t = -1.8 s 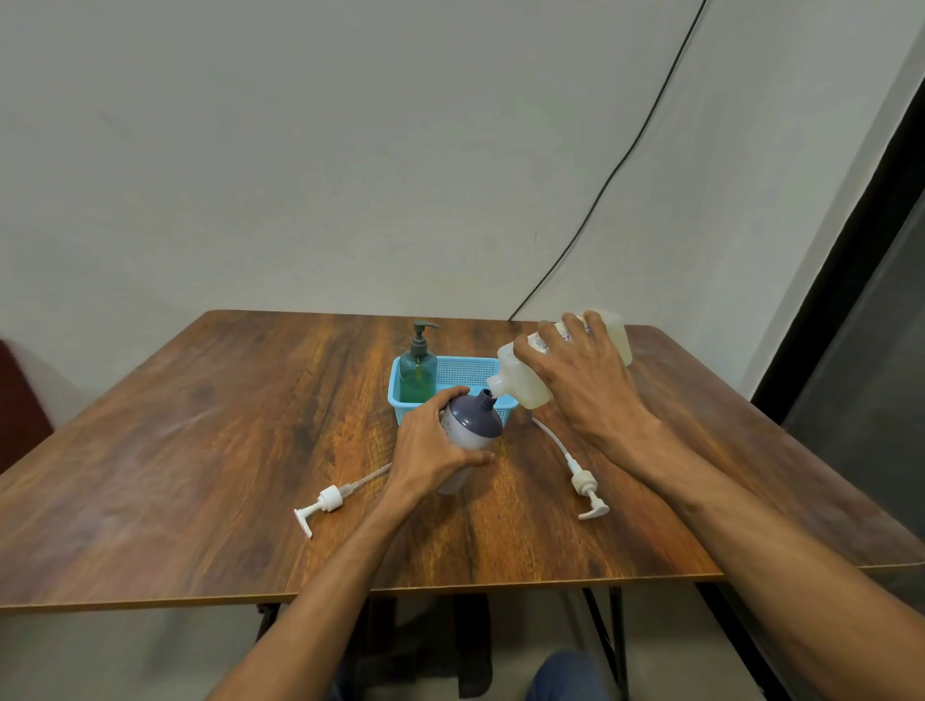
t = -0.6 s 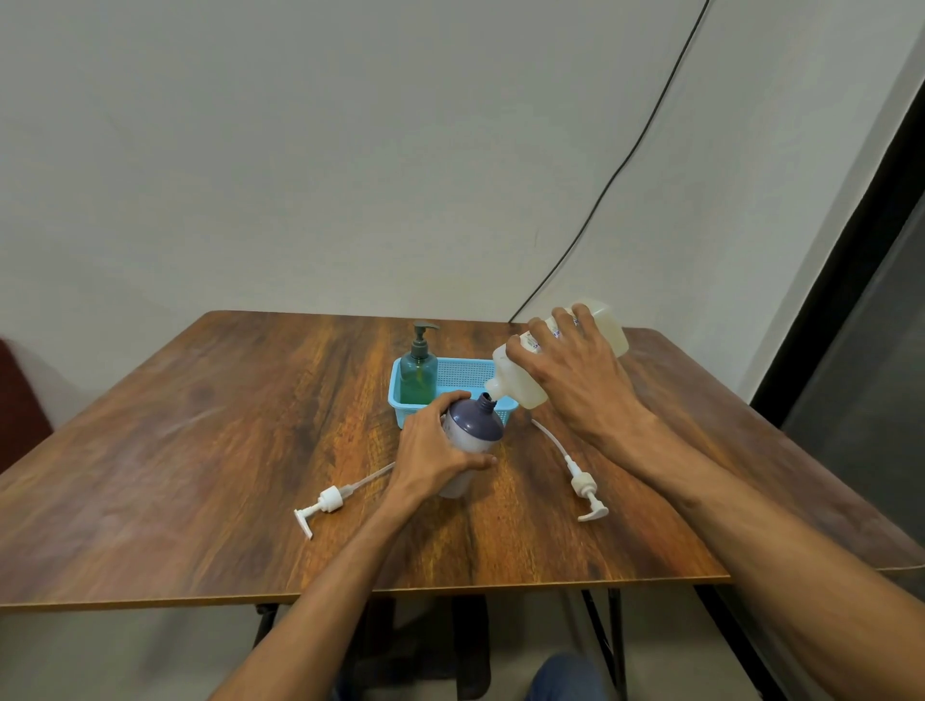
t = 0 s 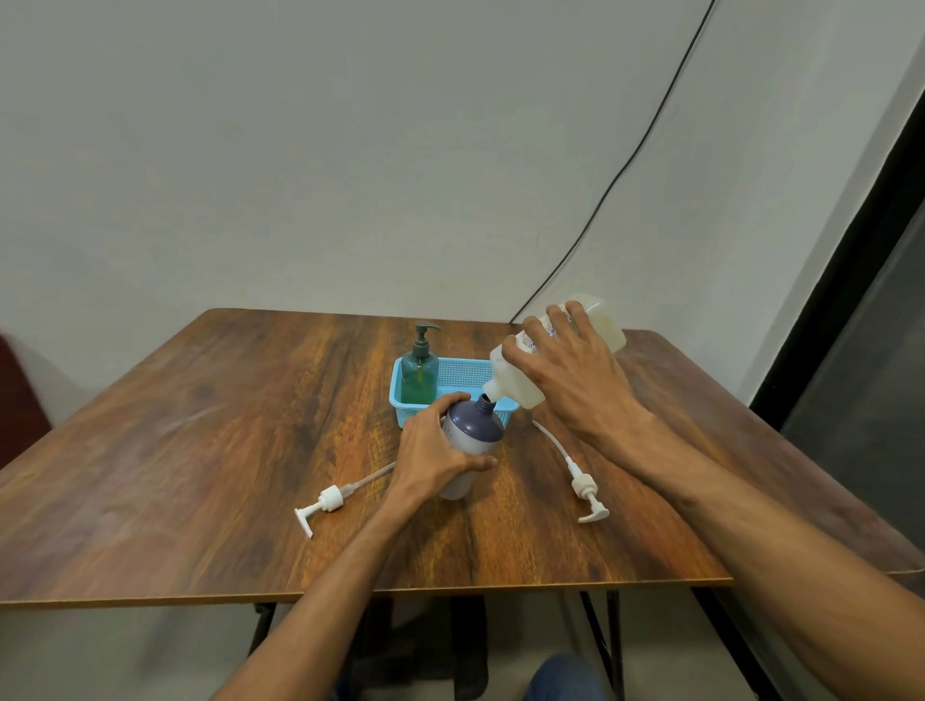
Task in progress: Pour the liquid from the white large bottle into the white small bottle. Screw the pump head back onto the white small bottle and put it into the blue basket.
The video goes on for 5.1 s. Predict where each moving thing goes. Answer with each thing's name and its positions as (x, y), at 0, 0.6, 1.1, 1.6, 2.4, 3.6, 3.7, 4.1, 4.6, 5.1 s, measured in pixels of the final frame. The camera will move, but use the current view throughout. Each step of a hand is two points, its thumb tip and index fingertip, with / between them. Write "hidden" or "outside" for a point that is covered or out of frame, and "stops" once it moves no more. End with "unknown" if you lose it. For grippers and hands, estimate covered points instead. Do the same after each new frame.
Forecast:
small white bottle with purple top: (468, 442) (469, 444) (471, 445) (471, 447) (464, 448) (456, 458) stops
large white square bottle: (555, 351) (553, 346) (550, 344) (551, 346) (540, 430) (540, 440) stops
white pump head with short tube: (331, 499) (331, 499) (331, 499) (331, 499) (331, 499) (331, 499) (331, 499) (329, 494) (327, 446) (379, 372)
left hand: (498, 460)/(466, 398) (499, 462)/(468, 400) (501, 462)/(469, 401) (501, 461)/(469, 401) (496, 459)/(455, 402) (403, 479)/(375, 433) (382, 490)/(355, 448) (342, 505)/(336, 479) (341, 457)/(331, 434) (396, 380)/(376, 361)
right hand: (558, 382)/(527, 344) (554, 370)/(524, 340) (550, 368)/(517, 337) (550, 372)/(518, 338) (515, 447)/(548, 405) (484, 487)/(510, 466) (458, 488)/(495, 456) (423, 492)/(480, 437) (430, 473)/(477, 428) (431, 474)/(478, 428)

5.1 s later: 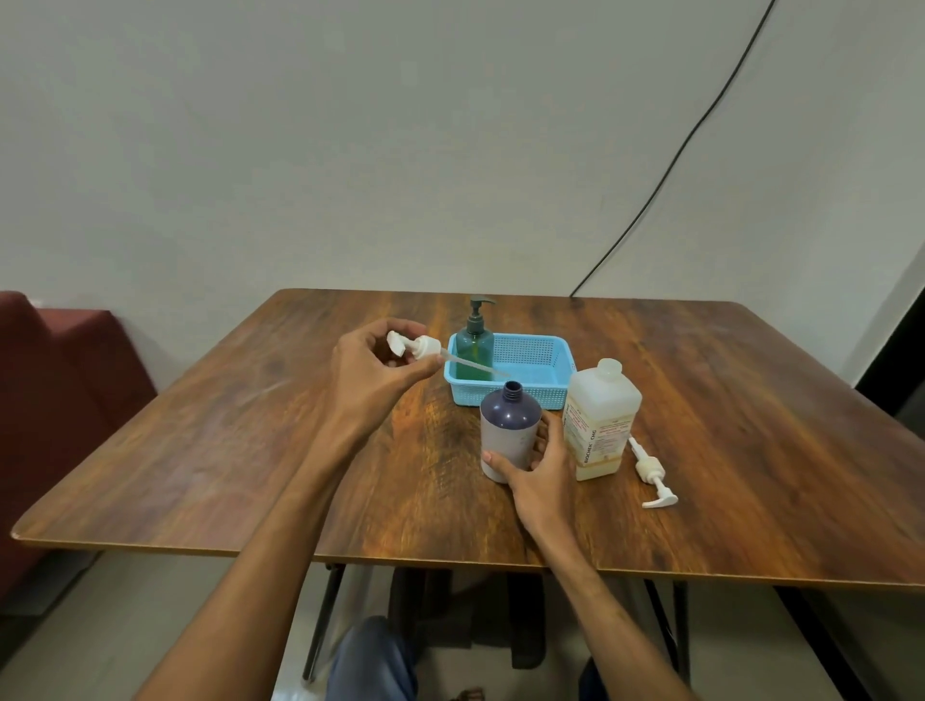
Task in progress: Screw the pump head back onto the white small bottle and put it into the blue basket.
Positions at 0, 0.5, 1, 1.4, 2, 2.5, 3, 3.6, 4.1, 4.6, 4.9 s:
white pump head with short tube: (426, 347) (453, 332) (504, 356) (518, 361) (516, 381) stops
left hand: (446, 355)/(427, 336) (467, 345)/(453, 330) (515, 377)/(498, 365) (529, 377)/(503, 367) (513, 398)/(517, 381) (525, 390)/(515, 373) (525, 392)/(514, 377) (526, 388)/(513, 376) (525, 390)/(517, 375) (525, 389)/(510, 374) (516, 398)/(513, 369)

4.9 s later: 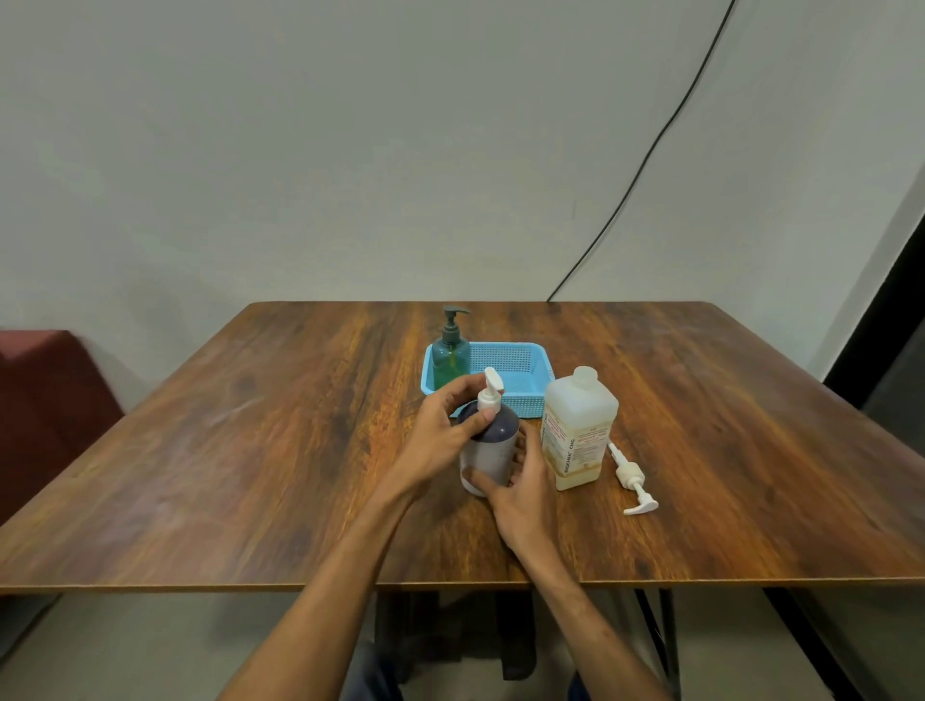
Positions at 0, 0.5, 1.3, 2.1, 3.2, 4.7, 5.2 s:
small white bottle with purple top: (490, 448) (489, 449) (492, 448) (492, 449) (489, 445) (515, 358) (512, 368)
white pump head with short tube: (490, 395) (490, 395) (489, 397) (488, 396) (489, 396) (517, 312) (515, 331)
left hand: (493, 410)/(490, 381) (496, 411)/(496, 384) (500, 407)/(485, 374) (496, 407)/(485, 385) (492, 410)/(482, 370) (480, 338)/(489, 328) (475, 344)/(483, 335)
right hand: (465, 467)/(509, 417) (463, 468)/(508, 417) (464, 468)/(504, 416) (464, 468)/(503, 417) (454, 450)/(502, 404) (509, 358)/(513, 314) (510, 377)/(510, 331)

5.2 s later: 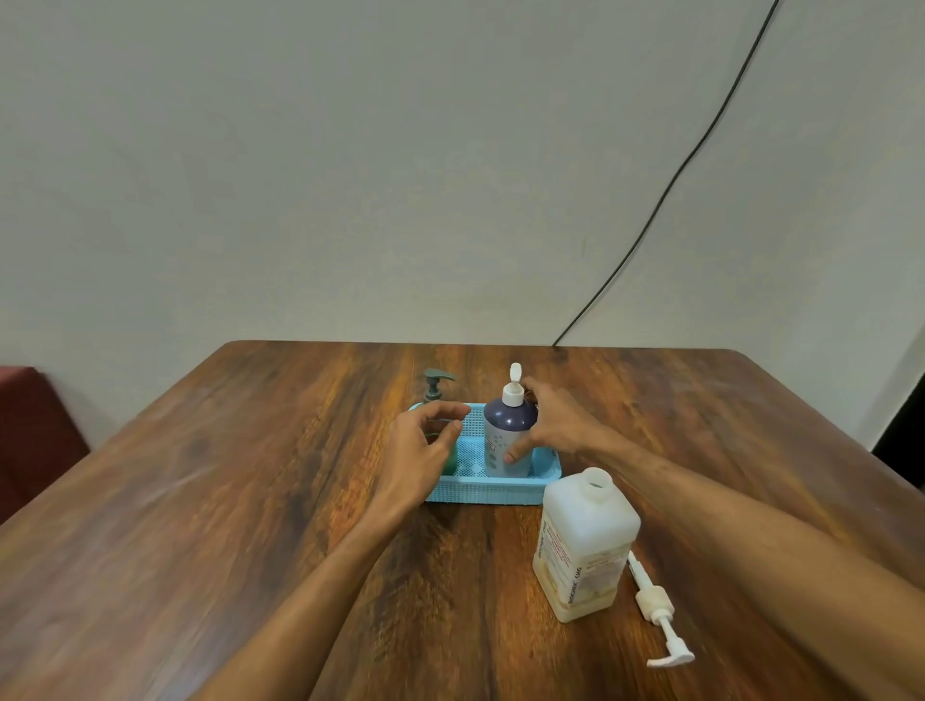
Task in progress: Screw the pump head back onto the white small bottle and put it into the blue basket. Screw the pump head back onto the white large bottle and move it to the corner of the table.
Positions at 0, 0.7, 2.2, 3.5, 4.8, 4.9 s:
small white bottle with purple top: (509, 434) (487, 368) stops
large white square bottle: (585, 545) (585, 545) (585, 545) (578, 532) (541, 525) (541, 526)
white pump head with short tube: (513, 390) (488, 335) stops
cream pump head with long tube: (653, 603) (653, 603) (653, 603) (653, 603) (701, 361) (689, 344)
blue plastic basket: (483, 458) (483, 458) (463, 390) (458, 408) stops
left hand: (458, 420)/(469, 409) (404, 424)/(407, 415) (405, 385)/(402, 382) (629, 588)/(556, 474) (567, 567)/(521, 478) (567, 568)/(520, 477)
right hand: (504, 456)/(505, 397) (555, 436)/(558, 414) (509, 391)/(517, 381) (692, 593)/(667, 551) (717, 346)/(699, 352) (700, 329)/(687, 337)

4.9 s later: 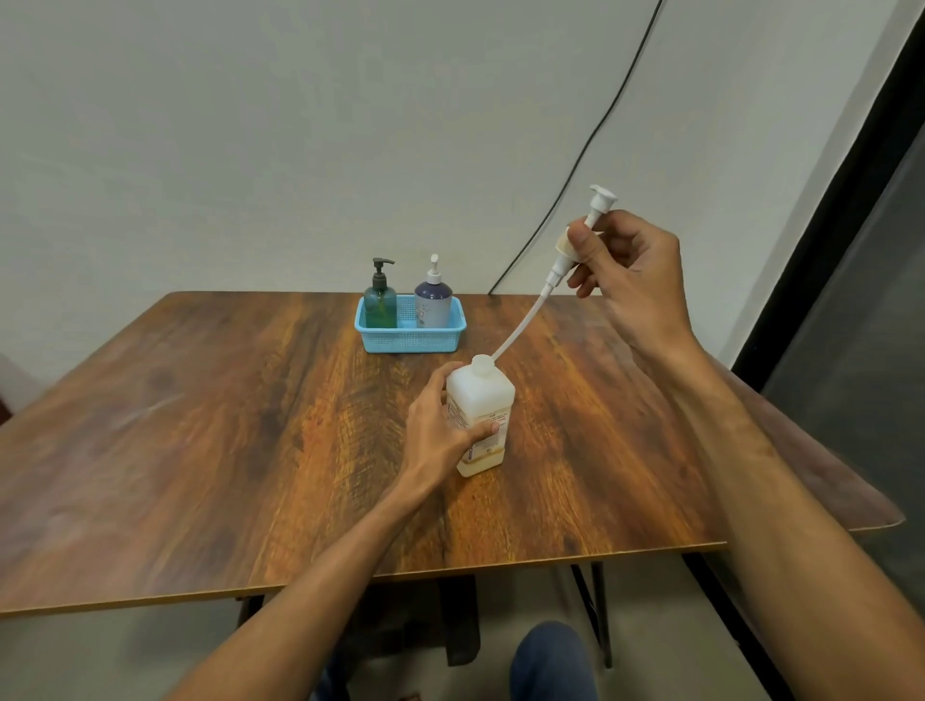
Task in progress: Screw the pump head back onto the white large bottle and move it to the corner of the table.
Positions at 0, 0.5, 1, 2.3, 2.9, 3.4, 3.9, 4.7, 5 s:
cream pump head with long tube: (572, 244) (509, 294) (487, 349) stops
right hand: (575, 227)/(570, 238) (500, 282)/(502, 284) (477, 339)/(476, 332) (474, 366)/(483, 348) (486, 363)/(480, 336) (470, 373)/(481, 354) (469, 373)/(490, 351) (465, 376)/(488, 350) (476, 368)/(481, 341)

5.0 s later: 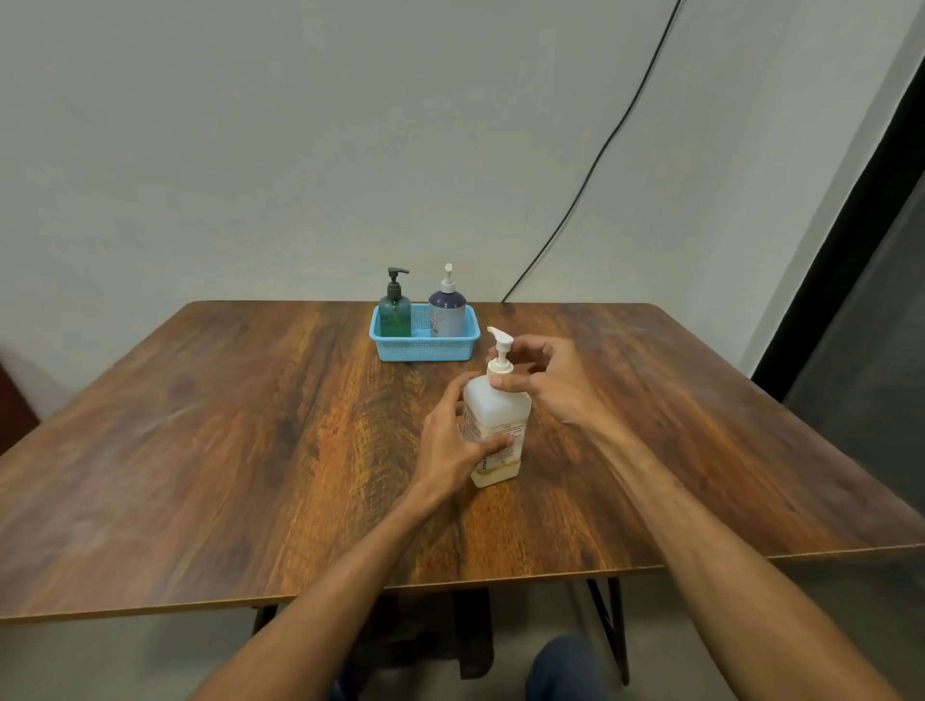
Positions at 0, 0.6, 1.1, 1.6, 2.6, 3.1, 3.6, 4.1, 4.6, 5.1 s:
large white square bottle: (496, 428) (496, 428) (497, 429) (497, 428) (494, 427) (493, 422) (493, 308) (591, 250) (639, 283) (641, 290)
cream pump head with long tube: (500, 364) (500, 365) (500, 367) (502, 366) (500, 363) (497, 363) (498, 269) (594, 224) (644, 263) (647, 266)
left hand: (513, 435)/(477, 375) (515, 433)/(480, 374) (513, 434)/(480, 374) (516, 434)/(480, 376) (514, 440)/(480, 372) (489, 450)/(476, 390) (487, 327)/(475, 289) (593, 261)/(576, 237) (638, 303)/(629, 278) (637, 310)/(628, 282)
right hand: (492, 380)/(497, 352) (480, 387)/(501, 356) (479, 389)/(496, 361) (487, 387)/(494, 354) (485, 394)/(500, 346) (489, 454)/(496, 390) (488, 332)/(498, 290) (587, 265)/(599, 242) (639, 292)/(643, 260) (633, 296)/(642, 275)

